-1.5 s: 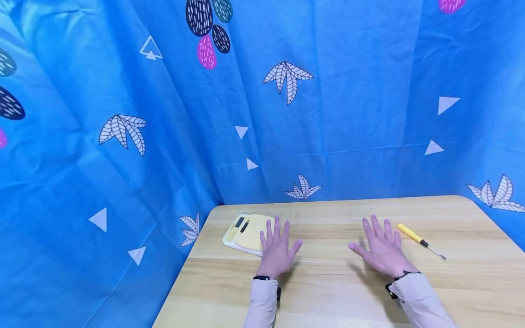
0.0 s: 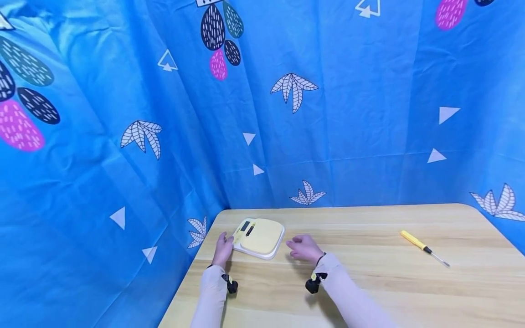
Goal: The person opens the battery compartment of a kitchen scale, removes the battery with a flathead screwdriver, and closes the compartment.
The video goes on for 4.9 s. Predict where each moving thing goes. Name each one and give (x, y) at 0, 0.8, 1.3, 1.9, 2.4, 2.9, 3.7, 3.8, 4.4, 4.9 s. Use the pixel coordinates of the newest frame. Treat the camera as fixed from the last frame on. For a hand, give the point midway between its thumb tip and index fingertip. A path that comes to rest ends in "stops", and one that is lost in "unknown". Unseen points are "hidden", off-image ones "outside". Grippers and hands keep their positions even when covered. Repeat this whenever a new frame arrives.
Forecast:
yellow and white kitchen scale: (259, 237) (262, 238) (273, 241) (297, 245) (296, 246) (297, 246) (308, 255) (312, 256) (332, 266) (337, 267)
left hand: (224, 235) (234, 235) (251, 249) (275, 262) (264, 235) (271, 233) (278, 255) (281, 259) (311, 284) (317, 289)
right hand: (287, 243) (272, 250) (291, 252) (317, 247) (322, 251) (320, 253) (335, 249) (338, 249) (351, 244) (351, 244)

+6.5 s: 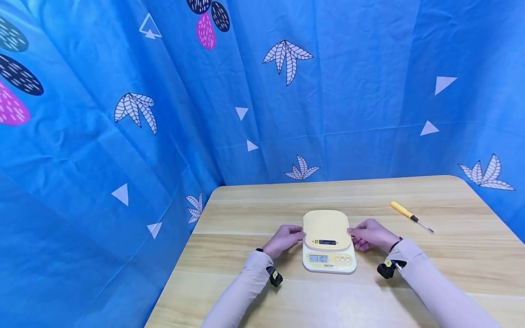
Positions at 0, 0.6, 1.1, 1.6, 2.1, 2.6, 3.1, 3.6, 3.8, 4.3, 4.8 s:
yellow and white kitchen scale: (328, 240) (328, 239) (328, 237) (327, 232) (327, 227) (329, 224) (329, 226) (330, 239) (330, 240) (330, 243) (330, 245)
left hand: (302, 233) (302, 232) (302, 229) (301, 225) (300, 217) (301, 221) (301, 233) (300, 244) (301, 247) (300, 252) (301, 256)
right hand: (347, 237) (347, 235) (346, 234) (347, 226) (350, 218) (352, 223) (354, 234) (356, 247) (356, 251) (355, 255) (356, 257)

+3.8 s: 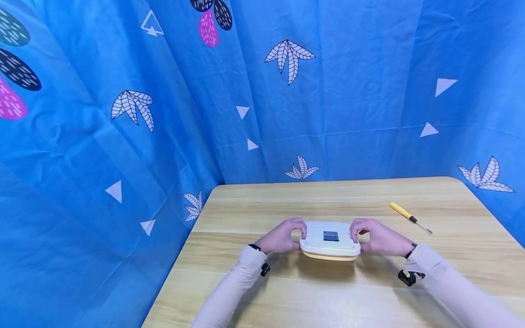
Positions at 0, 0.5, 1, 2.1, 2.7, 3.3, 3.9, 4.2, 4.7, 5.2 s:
left hand: (300, 246) (300, 252) (300, 255) (299, 240) (297, 222) (305, 218) (306, 220) (303, 223) (298, 227) (295, 235)
right hand: (355, 251) (355, 255) (356, 257) (355, 238) (356, 258) (354, 264) (354, 265) (356, 263) (359, 257) (361, 247)

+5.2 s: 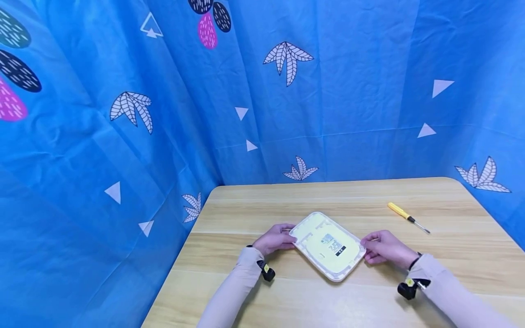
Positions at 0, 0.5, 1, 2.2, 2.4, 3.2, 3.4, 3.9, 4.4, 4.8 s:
left hand: (294, 235) (295, 243) (297, 247) (300, 249) (300, 249) (294, 240) stops
right hand: (360, 247) (355, 235) (350, 229) (349, 227) (349, 227) (349, 227) (350, 226) (348, 224) (337, 245) (336, 255)

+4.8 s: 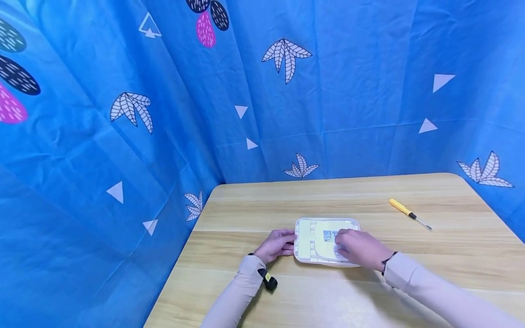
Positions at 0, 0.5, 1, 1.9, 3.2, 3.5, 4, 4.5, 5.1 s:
small white battery cover: hidden hidden hidden hidden (341, 240) (350, 236) (366, 237) (379, 249) (386, 262)
right hand: (336, 252) (339, 252) (340, 257) (338, 257) (338, 240) (347, 236) (367, 237) (383, 252) (393, 266)

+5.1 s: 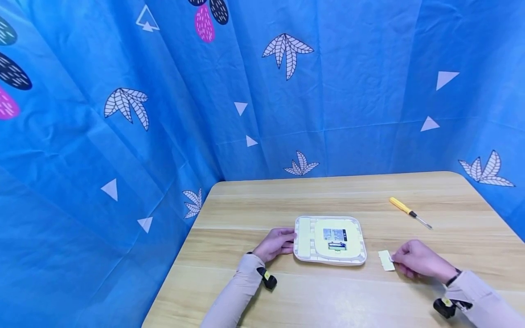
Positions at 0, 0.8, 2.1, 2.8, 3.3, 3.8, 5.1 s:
yellow-handled flathead screwdriver: (409, 211) (409, 211) (409, 211) (409, 211) (404, 209) (404, 209) (391, 220)
right hand: (394, 265) (395, 267) (409, 231) (411, 213) (407, 211) (403, 213) (384, 211)

